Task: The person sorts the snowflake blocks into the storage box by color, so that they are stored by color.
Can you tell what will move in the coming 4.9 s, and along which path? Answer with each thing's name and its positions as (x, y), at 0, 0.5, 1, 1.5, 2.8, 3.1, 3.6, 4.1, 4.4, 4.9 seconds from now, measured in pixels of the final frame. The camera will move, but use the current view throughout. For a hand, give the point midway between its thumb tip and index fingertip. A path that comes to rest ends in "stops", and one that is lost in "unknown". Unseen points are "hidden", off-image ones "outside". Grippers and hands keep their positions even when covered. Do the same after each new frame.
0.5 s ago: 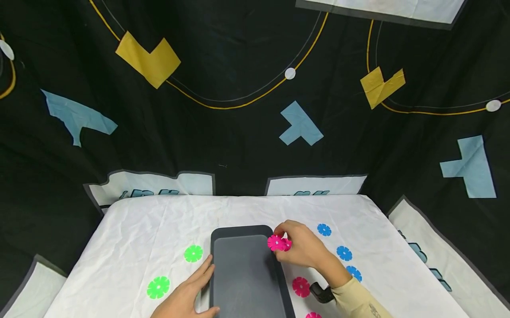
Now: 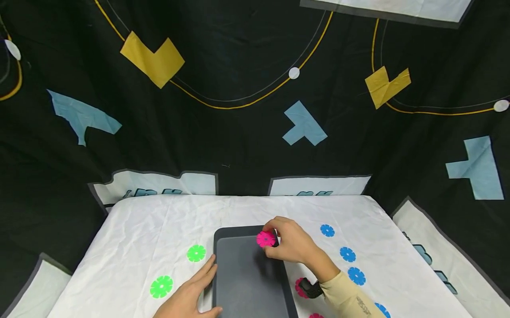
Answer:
pink snowflake block: (265, 239) (250, 237) (240, 239) (230, 245) (226, 248) stops
right hand: (258, 239) (243, 236) (233, 238) (224, 243) (228, 241) (238, 234) (259, 227) (276, 233) (282, 242) (284, 248)

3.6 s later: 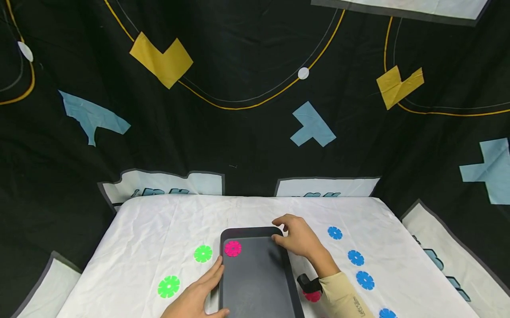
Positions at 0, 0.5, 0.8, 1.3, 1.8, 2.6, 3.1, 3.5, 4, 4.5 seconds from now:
pink snowflake block: (298, 247) (298, 247) (298, 247) (297, 248) (298, 249) (292, 239) (275, 241) (257, 251) (238, 267) (231, 270)
right hand: (266, 229) (283, 234) (289, 244) (291, 250) (291, 251) (285, 241) (269, 241) (252, 250) (234, 265) (227, 269)

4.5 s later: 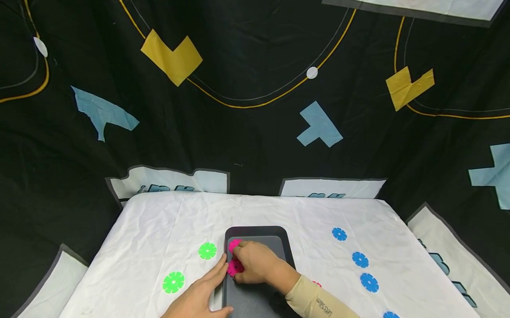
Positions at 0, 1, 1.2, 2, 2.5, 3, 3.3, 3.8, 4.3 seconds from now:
right hand: (231, 266) (248, 253) (254, 251) (280, 253) (303, 267) (304, 289) (306, 293) (305, 294) (309, 299)

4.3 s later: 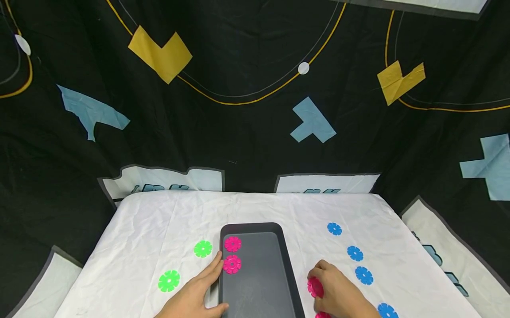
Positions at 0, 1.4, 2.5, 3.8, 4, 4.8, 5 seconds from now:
pink snowflake block: (316, 287) (287, 265) (237, 287) (232, 288) stops
right hand: (304, 294) (276, 265) (229, 285) (269, 270) (280, 274) (309, 314) outside

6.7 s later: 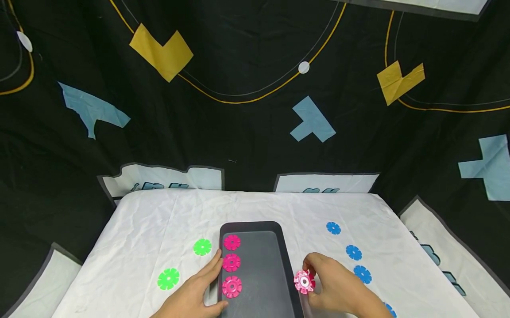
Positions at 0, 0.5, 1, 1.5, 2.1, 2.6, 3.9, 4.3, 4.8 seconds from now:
pink snowflake block: (304, 282) (279, 277) (256, 289) (237, 309) (234, 313) stops
blue snowflake block: (354, 253) (354, 253) (354, 253) (354, 253) (354, 253) (354, 253) (354, 251) (352, 253) (334, 244)
right hand: (299, 283) (275, 277) (252, 287) (227, 313) (240, 291) (283, 249) (346, 251) (344, 254) (326, 245)

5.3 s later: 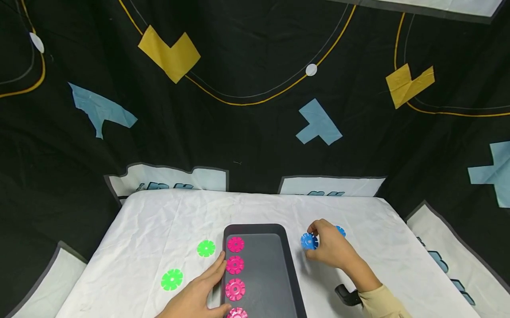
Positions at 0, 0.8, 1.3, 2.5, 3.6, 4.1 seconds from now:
blue snowflake block: (309, 241) (281, 240) (268, 241) (253, 244) stops
right hand: (302, 242) (274, 241) (261, 241) (249, 245) (304, 226) (328, 232)

